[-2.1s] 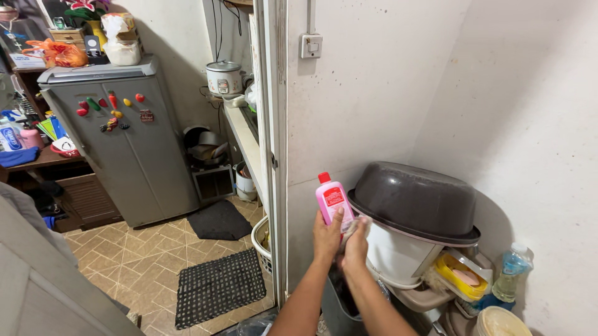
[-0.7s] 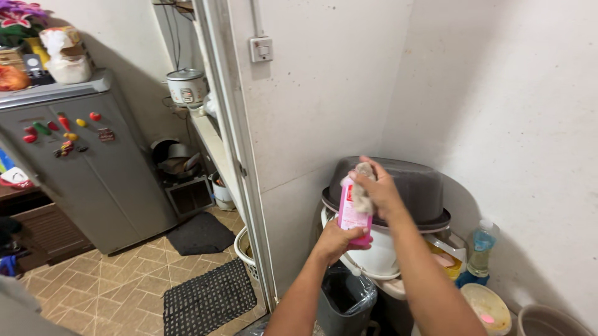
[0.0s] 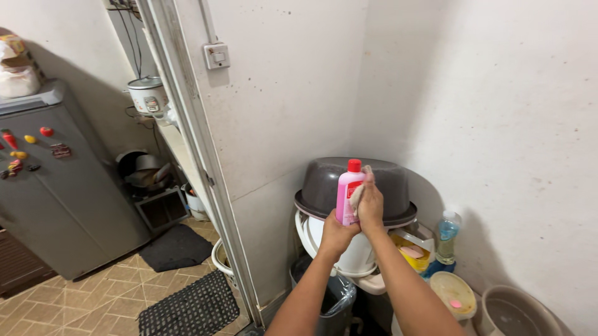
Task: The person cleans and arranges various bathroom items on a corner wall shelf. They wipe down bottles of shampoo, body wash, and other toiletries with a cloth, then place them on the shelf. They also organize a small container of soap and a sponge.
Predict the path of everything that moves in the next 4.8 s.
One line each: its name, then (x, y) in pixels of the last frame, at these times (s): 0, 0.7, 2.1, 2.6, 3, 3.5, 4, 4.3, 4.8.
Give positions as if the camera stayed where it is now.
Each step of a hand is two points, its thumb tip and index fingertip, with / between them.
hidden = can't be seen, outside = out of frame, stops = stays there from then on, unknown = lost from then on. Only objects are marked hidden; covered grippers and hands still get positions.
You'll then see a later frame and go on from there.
pink bottle with red cap: (349, 194) (378, 187) outside outside outside outside outside outside outside
small beige cloth: (360, 191) (390, 209) outside outside outside outside outside outside outside
left hand: (364, 224)/(354, 212) (370, 201)/(387, 201) outside outside outside outside outside outside outside
right hand: (369, 177)/(359, 172) (387, 234)/(381, 213) outside outside outside outside outside outside outside

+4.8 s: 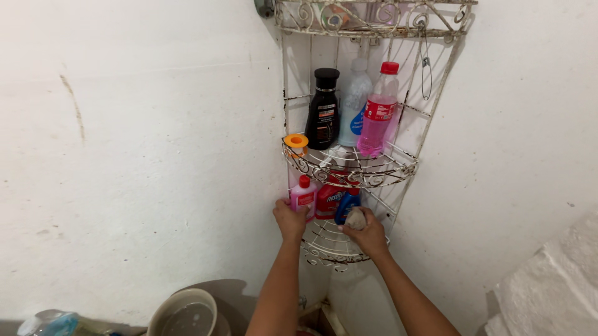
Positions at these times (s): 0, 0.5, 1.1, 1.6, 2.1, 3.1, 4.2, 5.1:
small beige cloth: (356, 219) (352, 223) (249, 257) (177, 320) (199, 320) (197, 310) (183, 304) (148, 289)
clear bottle with light blue label and white cap: (58, 326) (58, 326) (58, 326) (58, 326) outside (105, 299) (139, 291) (152, 288)
left hand: (309, 206)/(288, 201) (304, 210)/(275, 201) (234, 248)/(222, 243) (154, 307)/(152, 310) (79, 321)/outside (125, 281)/(98, 274) (173, 285)/(146, 285) (184, 305)/(173, 292)
right hand: (340, 228)/(356, 209) (338, 225)/(351, 212) (237, 263)/(244, 256) (166, 330)/(183, 294) outside/(193, 326) (202, 287)/(203, 289) (186, 292)/(183, 291) (148, 288)/(159, 264)

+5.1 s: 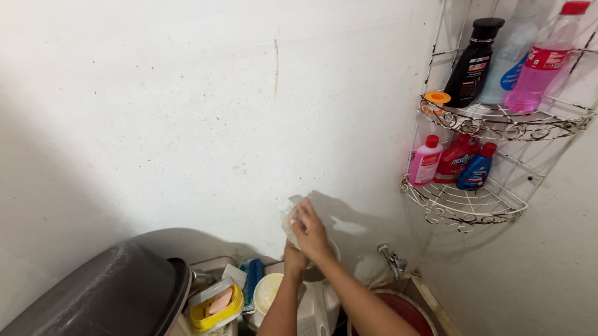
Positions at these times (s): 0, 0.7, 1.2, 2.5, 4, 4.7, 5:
small beige cloth: (292, 222) (311, 211) (310, 227) (323, 247) (318, 253) (321, 264) (322, 269)
clear bottle with light blue label and white cap: (294, 222) (315, 234) (304, 222) (315, 222) (302, 226) (315, 223) (310, 240)
left hand: (313, 242)/(302, 231) (330, 255)/(324, 243) (326, 254)/(313, 235) (322, 239)/(311, 235) (321, 235)/(309, 226) (326, 238)/(316, 229) (322, 256)/(317, 241)
right hand: (292, 221)/(298, 205) (300, 207)/(305, 205) (294, 224)/(305, 211) (330, 221)/(308, 227) (326, 231)/(319, 243) (327, 236)/(317, 242) (327, 240)/(316, 246)

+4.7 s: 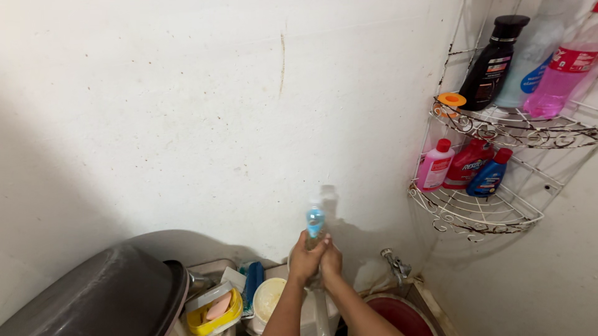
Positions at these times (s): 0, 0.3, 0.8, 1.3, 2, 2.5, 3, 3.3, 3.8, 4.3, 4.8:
small beige cloth: (320, 267) (321, 272) (318, 281) (316, 239) (324, 253) (322, 253) (323, 247) (319, 247) (316, 251) (313, 248) (321, 238)
clear bottle with light blue label and white cap: (315, 226) (310, 243) (307, 254) (300, 240) (304, 235) (292, 234) (297, 228) (294, 229) (294, 232) stops
left hand: (327, 242)/(316, 232) (322, 258)/(317, 243) (314, 256)/(306, 251) (310, 237)/(301, 236) (319, 231)/(316, 233) (297, 222)/(305, 227) (307, 224)/(306, 226) (306, 229)/(302, 227) (307, 235)/(304, 232) (309, 243)/(303, 235) (311, 242)/(304, 233)
right hand: (327, 238)/(317, 244) (327, 242)/(316, 248) (308, 262)/(303, 263) (314, 241)/(317, 238) (327, 236)/(326, 232) (328, 233)/(321, 234) (323, 235)/(324, 227) (320, 231)/(322, 227) (319, 225)/(317, 239) (318, 234)/(313, 243) (292, 222)/(305, 205)

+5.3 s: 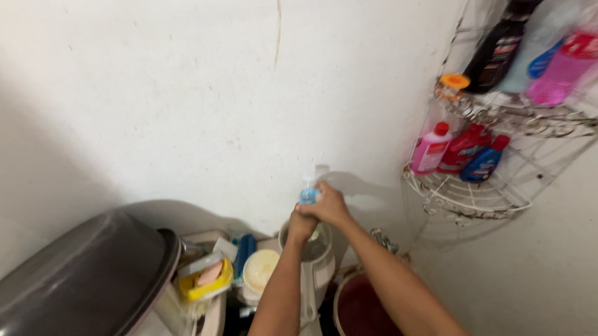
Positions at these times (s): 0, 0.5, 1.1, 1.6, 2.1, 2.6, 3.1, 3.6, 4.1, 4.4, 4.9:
small beige cloth: (325, 207) (335, 195) (401, 167) (464, 159) (511, 167) (519, 169) (470, 158) (515, 169) (524, 174) (520, 176) (515, 171)
clear bottle with light blue label and white cap: (308, 199) (325, 195) (391, 162) (451, 155) (501, 161) (509, 163) (461, 155) (505, 162) (514, 165) (512, 168) (498, 164)
left hand: (320, 212)/(315, 206) (340, 216)/(324, 204) (400, 186)/(385, 176) (453, 192)/(431, 168) (482, 192)/(469, 176) (486, 192)/(478, 178) (439, 182)/(431, 171) (481, 193)/(472, 180) (488, 190)/(480, 179) (490, 193)/(481, 180) (487, 198)/(481, 175)
right hand: (298, 208)/(314, 188) (315, 206)/(328, 187) (378, 175)/(395, 156) (435, 165)/(458, 142) (482, 169)/(511, 153) (490, 167)/(518, 152) (445, 159)/(469, 147) (489, 166)/(521, 154) (495, 170)/(533, 158) (493, 173)/(530, 158) (487, 177)/(509, 147)

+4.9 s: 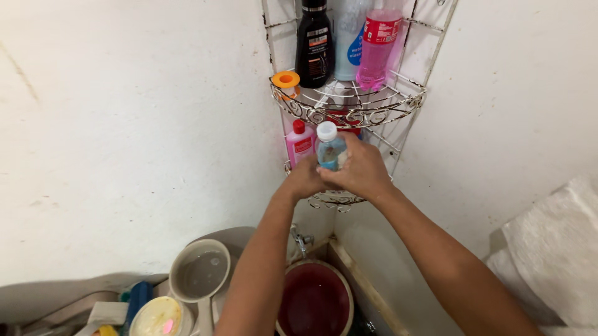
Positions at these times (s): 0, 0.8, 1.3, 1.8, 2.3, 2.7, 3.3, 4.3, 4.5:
small beige cloth: (343, 160) (352, 128) (383, 41) (407, 48) (410, 53) (410, 61) (379, 88) (212, 228) (191, 253)
clear bottle with light blue label and white cap: (330, 156) (342, 112) (361, 33) (398, 40) (403, 39) (407, 40) (404, 54) (404, 54) hidden
left hand: (339, 186)/(334, 163) (342, 169)/(340, 150) (362, 90)/(363, 70) (377, 78)/(374, 69) (382, 87)/(382, 79) (378, 79)/(372, 74) (351, 84)/(347, 68) (188, 248)/(178, 237) (174, 276)/(165, 263)
right hand: (320, 173)/(336, 138) (316, 144)/(347, 107) (346, 57)/(382, 18) (374, 53)/(407, 34) (380, 50)/(438, 15) (374, 62)/(442, 19) (361, 82)/(387, 63) (206, 243)/(214, 221) (191, 260)/(201, 238)

